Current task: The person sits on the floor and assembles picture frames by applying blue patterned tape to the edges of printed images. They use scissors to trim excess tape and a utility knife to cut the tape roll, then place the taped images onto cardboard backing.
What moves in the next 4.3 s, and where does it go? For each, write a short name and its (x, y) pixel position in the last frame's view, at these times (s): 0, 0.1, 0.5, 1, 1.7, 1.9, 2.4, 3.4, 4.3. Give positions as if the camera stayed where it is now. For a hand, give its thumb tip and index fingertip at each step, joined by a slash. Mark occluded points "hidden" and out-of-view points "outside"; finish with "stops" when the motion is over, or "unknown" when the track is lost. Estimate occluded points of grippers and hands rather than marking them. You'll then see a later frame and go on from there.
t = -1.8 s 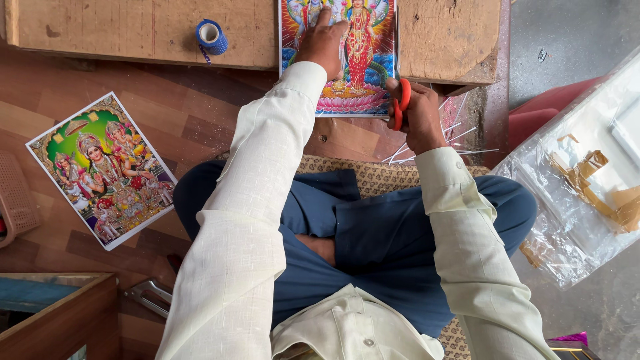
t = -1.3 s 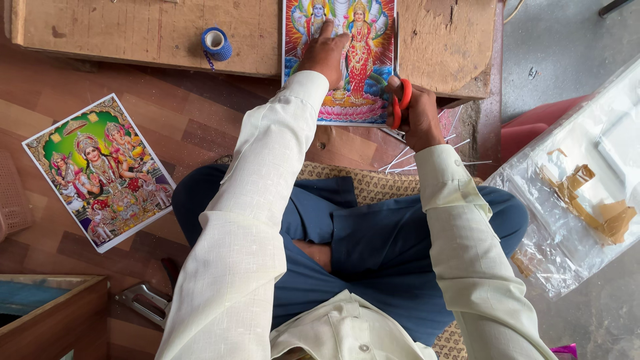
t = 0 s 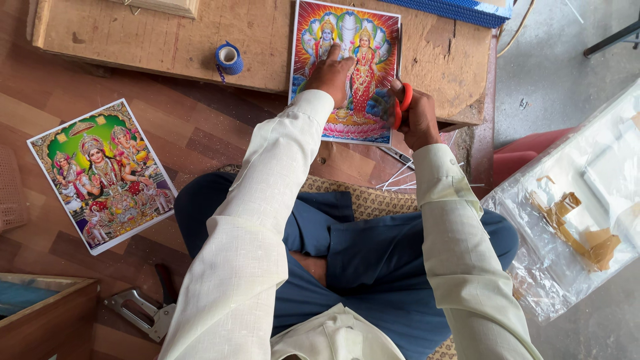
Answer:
orange-handled scissors: (400, 86) (400, 84) (400, 77) (405, 75) (436, 119) (432, 125) (425, 129) (385, 167) (385, 167)
thin white paper strip: hidden hidden hidden hidden (462, 77) (483, 81) hidden hidden hidden
left hand: (342, 101)/(355, 57) (341, 101)/(354, 58) (342, 99)/(356, 57) (341, 98)/(356, 57) (340, 100)/(352, 51) (340, 102)/(352, 53) (342, 102)/(351, 53) (342, 97)/(349, 53) (288, 108)/(282, 101)
right hand: (396, 82)/(391, 96) (395, 80)/(391, 94) (397, 71)/(393, 89) (400, 66)/(396, 81) (439, 103)/(451, 93) (426, 108)/(436, 94) (417, 114)/(428, 113) (477, 95)/(483, 102) (386, 128)/(385, 126)

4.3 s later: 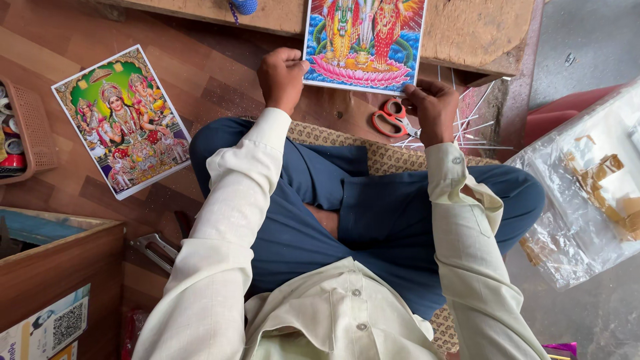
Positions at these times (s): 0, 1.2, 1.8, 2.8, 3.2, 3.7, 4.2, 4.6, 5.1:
blue polka-dot tape roll: (243, 4) (243, 4) (243, 4) (243, 4) outside (363, 115) (359, 122) (286, 111) (297, 109)
left hand: (305, 62)/(300, 54) (310, 71)/(306, 64) (312, 70)/(308, 67) (280, 41)/(259, 32) (262, 8)/outside (357, 131)/(358, 116) (368, 136)/(354, 133) (311, 118)/(285, 118) (307, 109)/(300, 101)
right hand: (409, 84)/(409, 83) (415, 82)/(415, 81) (421, 79)/(418, 78) (438, 79)/(440, 75) (454, 77)/(459, 71) (375, 120)/(369, 108) (371, 121)/(373, 122) (421, 108)/(420, 114) (424, 109)/(422, 117)

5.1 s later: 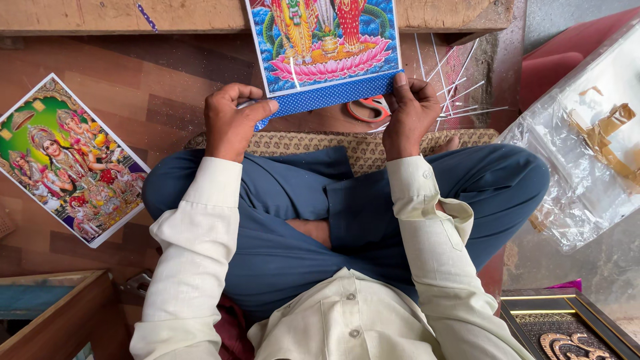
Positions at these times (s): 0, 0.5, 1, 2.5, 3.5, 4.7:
red and blue deity print with pink lotus: (323, 16) (323, 16) (323, 16) (329, 15) (327, 6) (305, 15)
blue polka-dot tape roll: (258, 115) (257, 114) (264, 111) (273, 102) (280, 95) (262, 104)
left hand: (272, 104)/(263, 96) (272, 103)/(267, 97) (280, 100)/(268, 94) (293, 81)/(287, 82) (296, 75)/(290, 72) (277, 78)/(271, 78)
right hand: (405, 75)/(404, 84) (404, 74)/(404, 83) (410, 70)/(410, 82) (424, 49)/(426, 39) (405, 54)/(410, 33) (415, 32)/(390, 10)

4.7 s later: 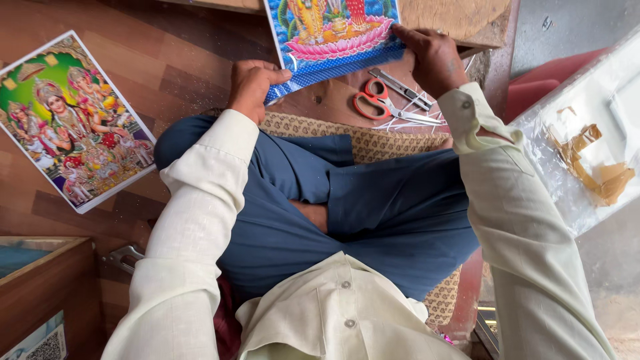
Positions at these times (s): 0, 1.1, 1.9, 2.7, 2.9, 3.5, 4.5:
red and blue deity print with pink lotus: (328, 10) outside outside outside outside outside outside
orange-handled scissors: (392, 109) (387, 94) (384, 137) (327, 129) (328, 130) (323, 134) (343, 150)
blue polka-dot tape roll: (271, 94) (294, 85) (297, 86) (294, 89) (294, 88) (285, 80) outside
left hand: (287, 72)/(281, 72) (311, 67)/(308, 66) (311, 67)/(312, 64) (305, 69)/(306, 64) (303, 69)/(306, 62) (289, 59)/(293, 54) (379, 50)/(365, 21)
right hand: (417, 48)/(398, 25) (354, 97)/(362, 93) (399, 130)/(376, 138) (330, 144)/(324, 131) (330, 144)/(325, 130) (323, 161)/(326, 134) (388, 49)/(398, 18)

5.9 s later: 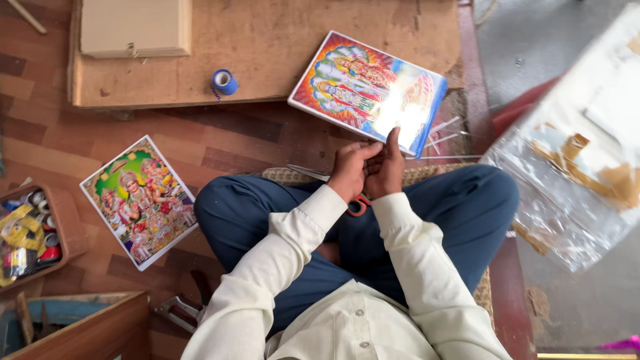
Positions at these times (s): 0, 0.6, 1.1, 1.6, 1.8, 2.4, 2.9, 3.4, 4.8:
red and blue deity print with pink lotus: (367, 93) (363, 111) (344, 146) (341, 154) (335, 163) (315, 162) (337, 161) (338, 152) (319, 75)
left hand: (377, 142)/(380, 143) (325, 95)/(304, 86) (303, 129)/(300, 124) (292, 121)/(295, 127) (295, 121)/(299, 127) (283, 123)/(273, 117) (324, 138)/(333, 129) (302, 128)/(296, 117) (308, 133)/(311, 135)
right hand: (397, 127)/(371, 135) (395, 116)/(394, 106) (395, 142)/(398, 128) (417, 120)/(413, 127) (417, 133)/(437, 115) (352, 141)/(348, 131) (360, 141)/(358, 130) (400, 132)/(405, 122) (377, 103)/(371, 106)

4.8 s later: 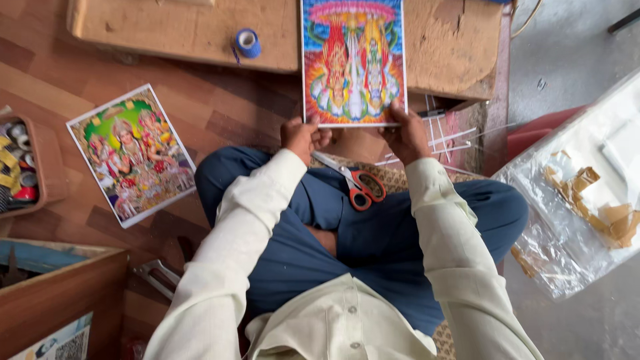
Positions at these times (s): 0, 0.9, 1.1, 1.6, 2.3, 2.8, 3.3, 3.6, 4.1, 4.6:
blue polka-dot tape roll: (247, 43) (249, 42) (262, 38) (354, 141) (329, 144) (306, 133) (304, 129) stops
left hand: (318, 116)/(320, 118) (264, 56)/(248, 39) (272, 54)/(264, 38) (347, 149)/(349, 137) (349, 148)/(328, 145) (312, 134)/(296, 130) (309, 134)/(305, 133) (310, 134)/(305, 133) (316, 133)/(309, 129) (315, 130)/(313, 129)
right hand: (395, 98)/(388, 100) (382, 113)/(375, 117) (375, 114)/(368, 114) (362, 145)/(360, 134) (386, 126)/(385, 131) (416, 121)/(416, 124) (415, 118)/(414, 123) (416, 117)/(415, 124) (424, 114)/(422, 125) (423, 115)/(423, 125)

